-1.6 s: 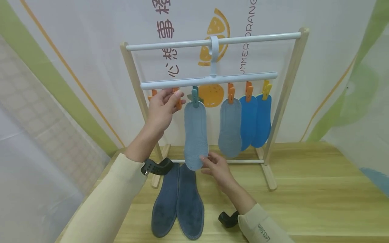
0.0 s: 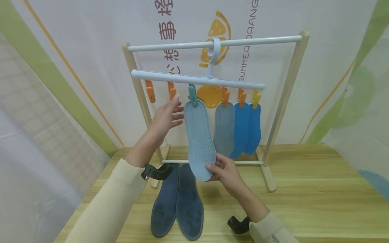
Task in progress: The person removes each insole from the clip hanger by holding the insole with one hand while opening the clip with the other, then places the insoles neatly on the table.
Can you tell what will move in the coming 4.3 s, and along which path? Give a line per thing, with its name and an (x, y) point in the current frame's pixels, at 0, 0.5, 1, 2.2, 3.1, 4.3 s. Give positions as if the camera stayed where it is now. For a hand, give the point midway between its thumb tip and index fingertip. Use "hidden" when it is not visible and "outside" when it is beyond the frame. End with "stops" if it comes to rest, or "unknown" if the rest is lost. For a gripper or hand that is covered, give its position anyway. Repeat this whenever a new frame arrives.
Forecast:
light blue insole: (199, 140) (197, 142) (200, 141) (202, 142) hidden (206, 154)
left hand: (177, 100) (186, 102) (189, 89) (191, 90) stops

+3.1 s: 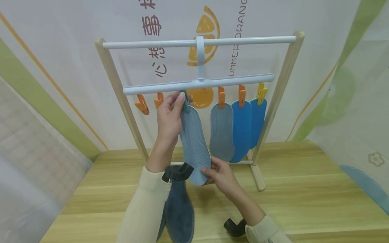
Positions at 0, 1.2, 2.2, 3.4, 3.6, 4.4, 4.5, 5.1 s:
light blue insole: hidden (197, 157) (204, 182) (205, 202) (204, 205) (204, 205) (204, 204) (201, 201)

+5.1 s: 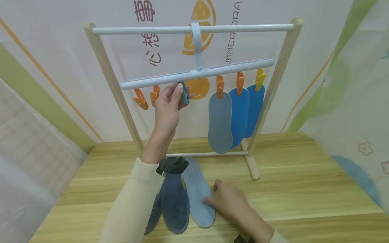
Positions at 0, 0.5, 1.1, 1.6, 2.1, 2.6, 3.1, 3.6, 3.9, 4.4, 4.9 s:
light blue insole: (220, 123) (220, 123) (221, 124) (217, 127) (217, 128) (215, 132) (211, 135) (213, 135) stops
white hanger with colored clips: (199, 73) (199, 73) (198, 73) (199, 73) (198, 73) (196, 73) (190, 70) (190, 70) (191, 70) (190, 71) (188, 71)
left hand: (180, 84) (179, 84) (179, 85) (179, 85) (179, 85) (176, 82) (182, 92) (199, 96) (203, 91) (208, 86) (207, 85)
right hand: (206, 196) (220, 156) (223, 141) (218, 143) (218, 145) (216, 149) (214, 151) (214, 152) (214, 152) (213, 153) (211, 154)

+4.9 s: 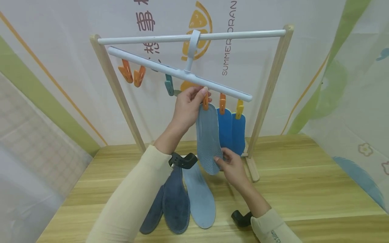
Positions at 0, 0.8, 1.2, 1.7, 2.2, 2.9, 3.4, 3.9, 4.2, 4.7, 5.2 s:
light blue insole: (208, 139) (209, 142) (210, 148) (208, 167) (213, 180) (220, 189) (221, 191) (221, 192) (222, 193) (225, 195) (225, 195)
white hanger with colored clips: (187, 76) (188, 76) (188, 76) (188, 75) (188, 76) (193, 75) stops
right hand: (211, 156) (212, 159) (214, 164) (216, 180) (221, 192) (226, 200) (229, 202) (231, 204) (233, 204) (229, 189) (230, 158)

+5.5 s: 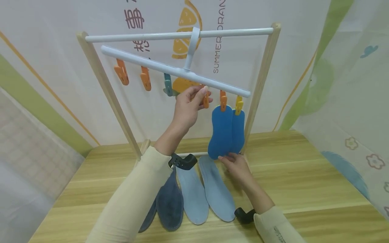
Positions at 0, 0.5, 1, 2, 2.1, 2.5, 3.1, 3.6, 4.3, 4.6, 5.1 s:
bright blue insole: (221, 132) (218, 137) (218, 139) (219, 143) (220, 143) (225, 139) (231, 138) (231, 142) (229, 146) (228, 149) (220, 161)
left hand: (205, 88) (204, 89) (203, 90) (200, 91) (200, 92) (210, 114) (227, 97) (227, 89) (229, 91) (229, 91) (227, 92)
right hand: (222, 156) (218, 161) (217, 163) (219, 160) (219, 160) (223, 158) (228, 156) (229, 161) (230, 162) (229, 165) (226, 170)

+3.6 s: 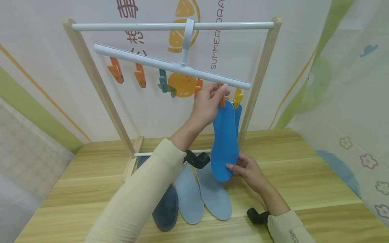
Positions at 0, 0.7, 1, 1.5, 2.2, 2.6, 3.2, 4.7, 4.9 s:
bright blue insole: (225, 141) (224, 145) (223, 149) (215, 160) (234, 176) (238, 182) (231, 188) (227, 196) (227, 196)
left hand: (224, 86) (226, 88) (225, 88) (223, 90) (224, 89) (222, 91) (221, 92) (217, 94) (218, 94)
right hand: (224, 160) (224, 162) (223, 165) (220, 169) (242, 178) (245, 183) (238, 188) (234, 156) (233, 152)

